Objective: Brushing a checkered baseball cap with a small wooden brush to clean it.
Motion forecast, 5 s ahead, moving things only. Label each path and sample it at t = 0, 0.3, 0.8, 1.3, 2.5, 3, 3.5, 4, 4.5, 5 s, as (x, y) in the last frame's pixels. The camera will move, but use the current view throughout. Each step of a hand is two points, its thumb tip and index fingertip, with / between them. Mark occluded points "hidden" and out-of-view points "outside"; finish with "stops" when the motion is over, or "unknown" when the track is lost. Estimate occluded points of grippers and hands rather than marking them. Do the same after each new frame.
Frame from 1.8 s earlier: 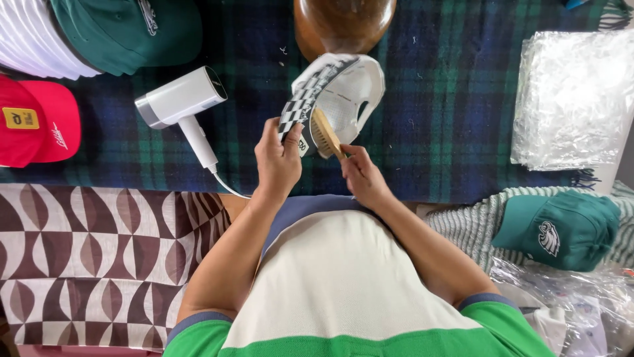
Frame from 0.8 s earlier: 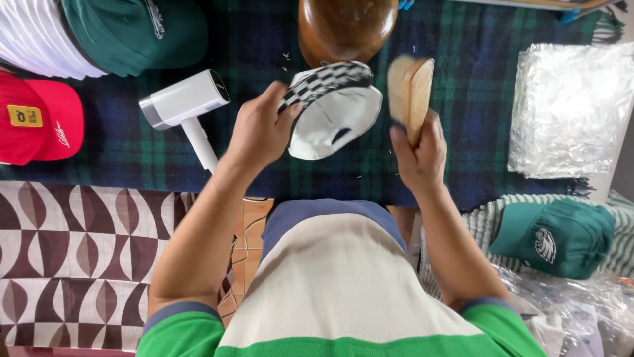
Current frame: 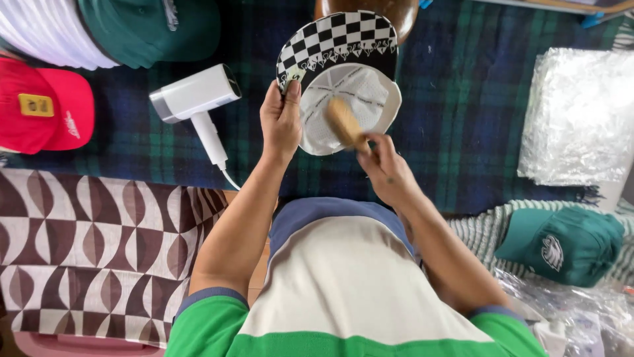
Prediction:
white cap with checkered brim: (340, 85) (342, 88) (343, 87) (354, 94) (344, 104) (357, 103) (369, 100) (364, 101) (359, 93) (362, 95)
small wooden brush: (348, 127) (351, 123) (324, 139) (354, 119) (344, 155) (368, 118) (360, 132) (340, 143) (384, 114) (369, 117)
left hand: (295, 84)/(303, 88) (300, 104)/(307, 105) (300, 109)/(306, 106) (313, 102)/(314, 92) (328, 74)/(321, 87) (334, 75)/(325, 92) (338, 76)/(338, 87) (323, 105)/(323, 93) (321, 102)/(320, 93) (325, 92)/(326, 81)
right hand: (361, 155)/(367, 137) (359, 148)/(361, 136) (332, 161)/(328, 153) (364, 152)/(366, 134) (364, 174)/(354, 159) (385, 144)/(384, 122) (378, 157)/(373, 133) (355, 186)/(356, 152) (388, 142)/(392, 125) (384, 148)/(385, 128)

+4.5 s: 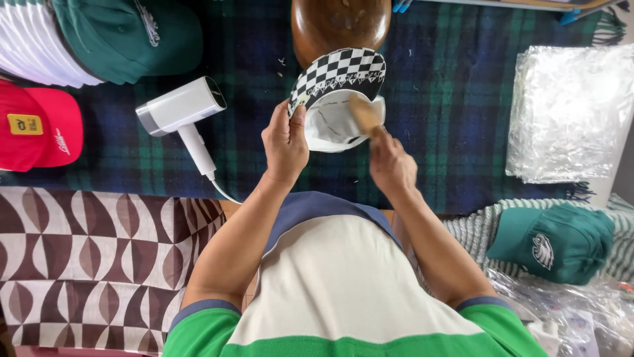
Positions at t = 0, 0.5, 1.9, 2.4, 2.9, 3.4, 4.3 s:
white cap with checkered brim: (338, 100) (340, 102) (340, 124) (329, 135) (349, 126) (338, 130) (346, 126)
small wooden brush: (368, 118) (352, 122) (395, 89) (344, 119) (357, 142) (328, 149) (327, 140)
left hand: (301, 110)/(299, 101) (303, 100)/(303, 90) (304, 155)/(287, 149) (292, 156)/(253, 115) (305, 151)/(300, 130) (327, 167)/(322, 158) (313, 166)/(311, 155)
right hand: (373, 145)/(376, 129) (368, 151)/(368, 132) (394, 123)/(408, 120) (361, 133)/(375, 133) (371, 168)/(384, 159) (340, 163)/(339, 159) (339, 162)/(340, 152)

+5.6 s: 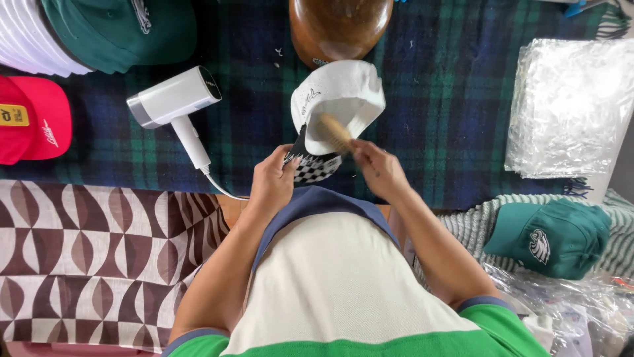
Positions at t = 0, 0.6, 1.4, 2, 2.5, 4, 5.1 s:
white cap with checkered brim: (334, 117) (328, 128) (307, 114) (323, 116) (314, 100) (324, 89) (325, 103)
small wooden brush: (338, 136) (334, 130) (355, 132) (380, 46) (338, 135) (327, 143) (340, 109)
left hand: (295, 159)/(298, 149) (285, 159)/(289, 147) (285, 123)/(288, 110) (307, 139)/(292, 115) (269, 114)/(272, 103) (288, 96)/(291, 94) (302, 82)/(302, 81)
right hand: (355, 156)/(351, 142) (350, 156)/(346, 141) (362, 157)/(375, 157) (357, 92)/(374, 88) (355, 166)/(355, 150) (339, 167)/(337, 149) (364, 129)/(360, 114)

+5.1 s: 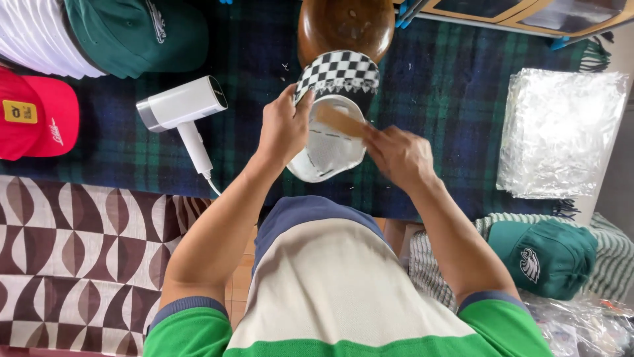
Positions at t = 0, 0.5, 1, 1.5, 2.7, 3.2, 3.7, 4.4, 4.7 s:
white cap with checkered brim: (333, 116) (333, 123) (352, 145) (356, 147) (336, 131) (323, 134) (308, 123) (326, 149) (324, 147)
small wooden brush: (346, 123) (383, 111) (321, 131) (365, 108) (304, 174) (311, 144) (387, 156) (387, 162) (387, 162)
left hand: (313, 95)/(312, 94) (298, 127)/(297, 116) (313, 146)/(309, 135) (314, 157)/(302, 140) (281, 142)/(279, 137) (267, 144)/(272, 137) (256, 139)/(257, 127) (301, 198)/(318, 198) (276, 121)/(279, 116)
right hand: (368, 142)/(364, 128) (389, 146)/(398, 131) (339, 157)/(337, 138) (363, 143)/(368, 133) (330, 188)/(320, 178) (322, 188)/(326, 178) (386, 167)/(385, 167) (371, 116)/(359, 115) (367, 118)/(364, 119)

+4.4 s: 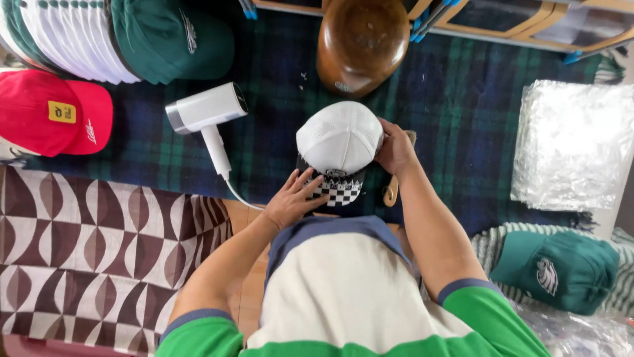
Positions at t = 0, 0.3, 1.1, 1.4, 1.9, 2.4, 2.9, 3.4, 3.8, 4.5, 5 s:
white cap with checkered brim: (338, 151) (335, 150) (365, 33) (363, 34) (363, 38) (344, 131) (345, 129) (342, 124) (341, 125) (344, 128) (344, 130)
left hand: (312, 198)/(329, 197) (290, 124)/(292, 121) (329, 8)/outside (331, 8)/outside outside/(334, 4) (296, 103)/(310, 98) (326, 73)/(323, 79) (330, 67)/(324, 71) (325, 73)/(334, 79) (309, 152)/(311, 151) (308, 153)/(310, 153)
right hand: (381, 120)/(370, 119) (377, 123)/(375, 125) (412, 4)/(408, 0) (407, 4)/outside (411, 8)/(396, 10) (402, 93)/(391, 88) (370, 74)/(365, 78) (359, 69)/(361, 72) (355, 71)/(355, 76) (371, 162)/(374, 157) (371, 162)/(374, 158)

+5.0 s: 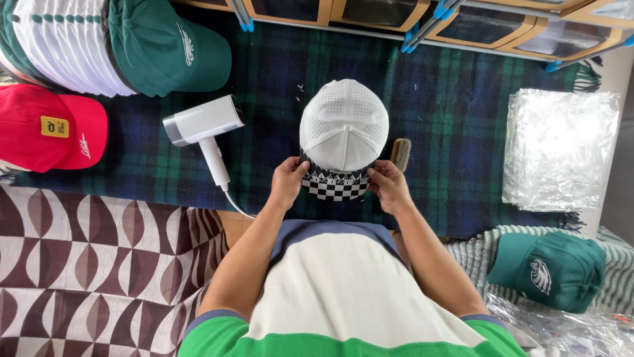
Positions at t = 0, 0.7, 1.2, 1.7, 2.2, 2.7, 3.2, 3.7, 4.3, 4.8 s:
small wooden brush: (399, 162) (399, 162) (396, 164) (367, 123) (410, 95) (375, 78) (406, 128) (392, 160) (407, 129) (353, 95)
left hand: (307, 162)/(309, 162) (351, 81)/(349, 84) (329, 133)/(316, 103) (339, 130)/(320, 98) (324, 76)/(337, 81) (325, 78)/(340, 79) (330, 77)/(333, 76) (331, 80)/(334, 78) (333, 79)/(333, 84) (326, 81)/(333, 83)
right hand: (368, 169)/(372, 165) (367, 79)/(358, 86) (385, 182)/(399, 182) (388, 159)/(383, 137) (420, 122)/(422, 111) (393, 106)/(388, 90) (406, 161)/(416, 142) (394, 181)/(394, 170) (410, 161)/(417, 147) (380, 119)/(370, 105)

